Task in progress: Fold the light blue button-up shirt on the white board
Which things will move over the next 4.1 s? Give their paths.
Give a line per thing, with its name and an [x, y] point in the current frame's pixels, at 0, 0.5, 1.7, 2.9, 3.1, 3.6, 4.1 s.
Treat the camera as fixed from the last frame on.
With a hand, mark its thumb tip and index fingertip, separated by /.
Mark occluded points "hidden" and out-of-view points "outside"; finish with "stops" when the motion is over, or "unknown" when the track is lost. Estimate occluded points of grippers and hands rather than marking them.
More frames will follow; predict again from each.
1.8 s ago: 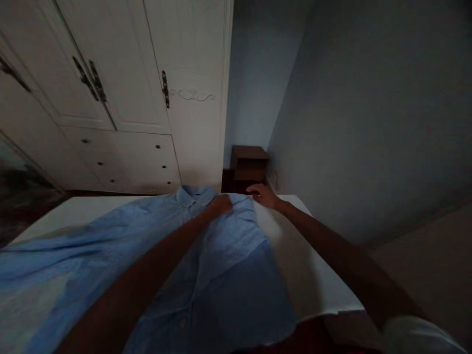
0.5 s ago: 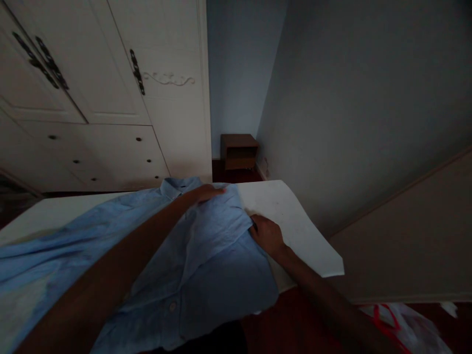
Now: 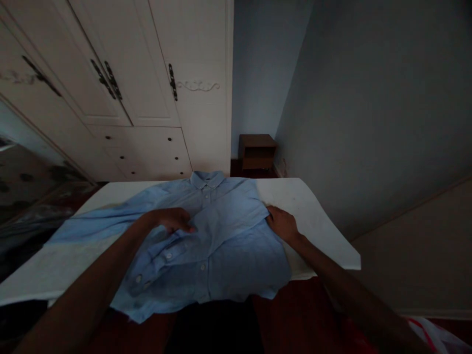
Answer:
left hand: [194, 232]/[184, 231] [168, 257]/[164, 254] unknown
right hand: [268, 215]/[265, 212] [268, 215]/[266, 211] [268, 215]/[264, 209] [238, 193]/[246, 185] [237, 193]/[244, 186] [236, 194]/[245, 186] [240, 202]/[248, 191]

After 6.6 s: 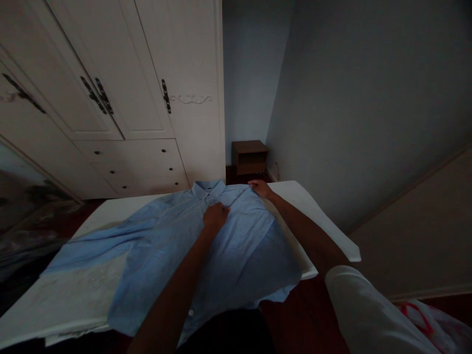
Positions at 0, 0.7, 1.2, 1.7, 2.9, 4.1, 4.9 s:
left hand: [229, 208]/[225, 211] [222, 211]/[219, 217] [241, 206]/[240, 197] [254, 193]/[251, 185] [253, 190]/[249, 185] [244, 285]/[242, 283] [170, 298]/[173, 296]

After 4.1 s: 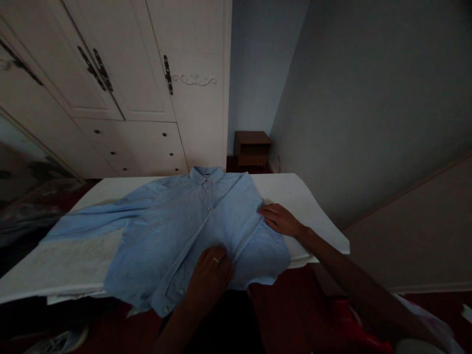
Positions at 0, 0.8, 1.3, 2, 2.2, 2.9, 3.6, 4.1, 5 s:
light blue button-up shirt: [200, 230] [202, 231] [202, 231] [203, 232] [202, 231] [202, 230] [206, 230] [217, 233] [200, 242]
left hand: [232, 266]/[231, 265] [160, 273]/[164, 271] [179, 288]/[176, 302] [181, 301]/[176, 286] [174, 307]/[174, 293] [162, 307]/[169, 307] [166, 303]/[169, 309] [1, 274]/[2, 272] [33, 209]/[47, 207]
right hand: [265, 219]/[257, 216] [239, 196]/[247, 187] [240, 197]/[246, 187] [237, 184]/[245, 177] [237, 184]/[245, 176] [236, 184]/[243, 176] [238, 185]/[244, 177] [233, 183]/[240, 174] [182, 217]/[182, 207]

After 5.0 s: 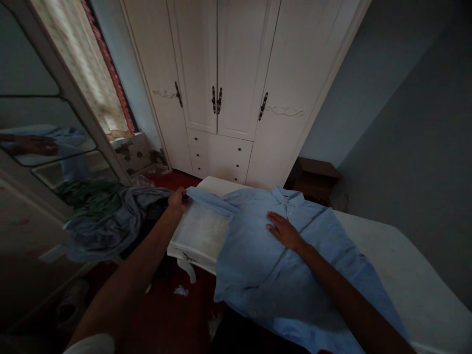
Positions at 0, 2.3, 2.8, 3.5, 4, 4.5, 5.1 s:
left hand: [183, 184]/[187, 185] [239, 219]/[238, 214] [237, 219]/[234, 212] [232, 222]/[235, 219] [232, 222]/[237, 215] [232, 224]/[239, 215] [235, 214]/[235, 219]

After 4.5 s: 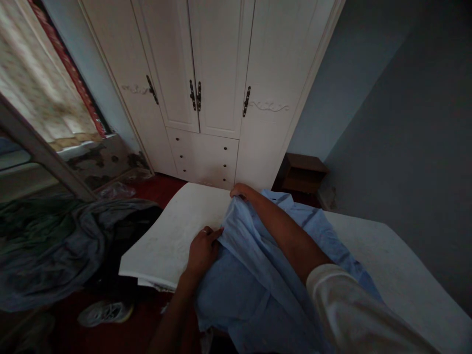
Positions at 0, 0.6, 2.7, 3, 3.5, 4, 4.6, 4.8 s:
light blue button-up shirt: [274, 266] [276, 265] [275, 264] [274, 263] [271, 260] [275, 262] [289, 271] [288, 273]
left hand: [215, 241]/[223, 229] [217, 229]/[218, 234] [230, 196]/[226, 193] unknown

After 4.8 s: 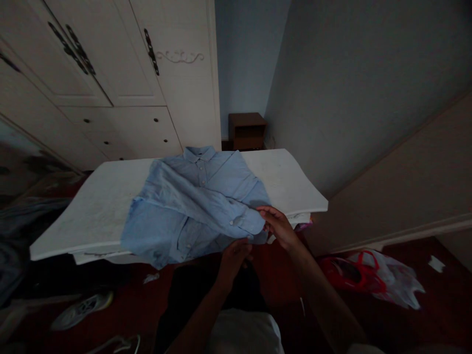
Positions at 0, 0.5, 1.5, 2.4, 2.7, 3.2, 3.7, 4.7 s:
left hand: [252, 246]/[250, 242] [248, 241]/[247, 242] [250, 239]/[248, 242] [258, 228]/[255, 239] [256, 228]/[253, 241] [256, 228]/[252, 240] [256, 228]/[255, 236] [250, 225]/[253, 232]
right hand: [262, 212]/[257, 210] [267, 225]/[260, 212] [258, 234]/[251, 233] [257, 220]/[256, 224] [257, 221]/[257, 226] [259, 223]/[253, 224] [259, 227]/[251, 223] [260, 234]/[253, 229]

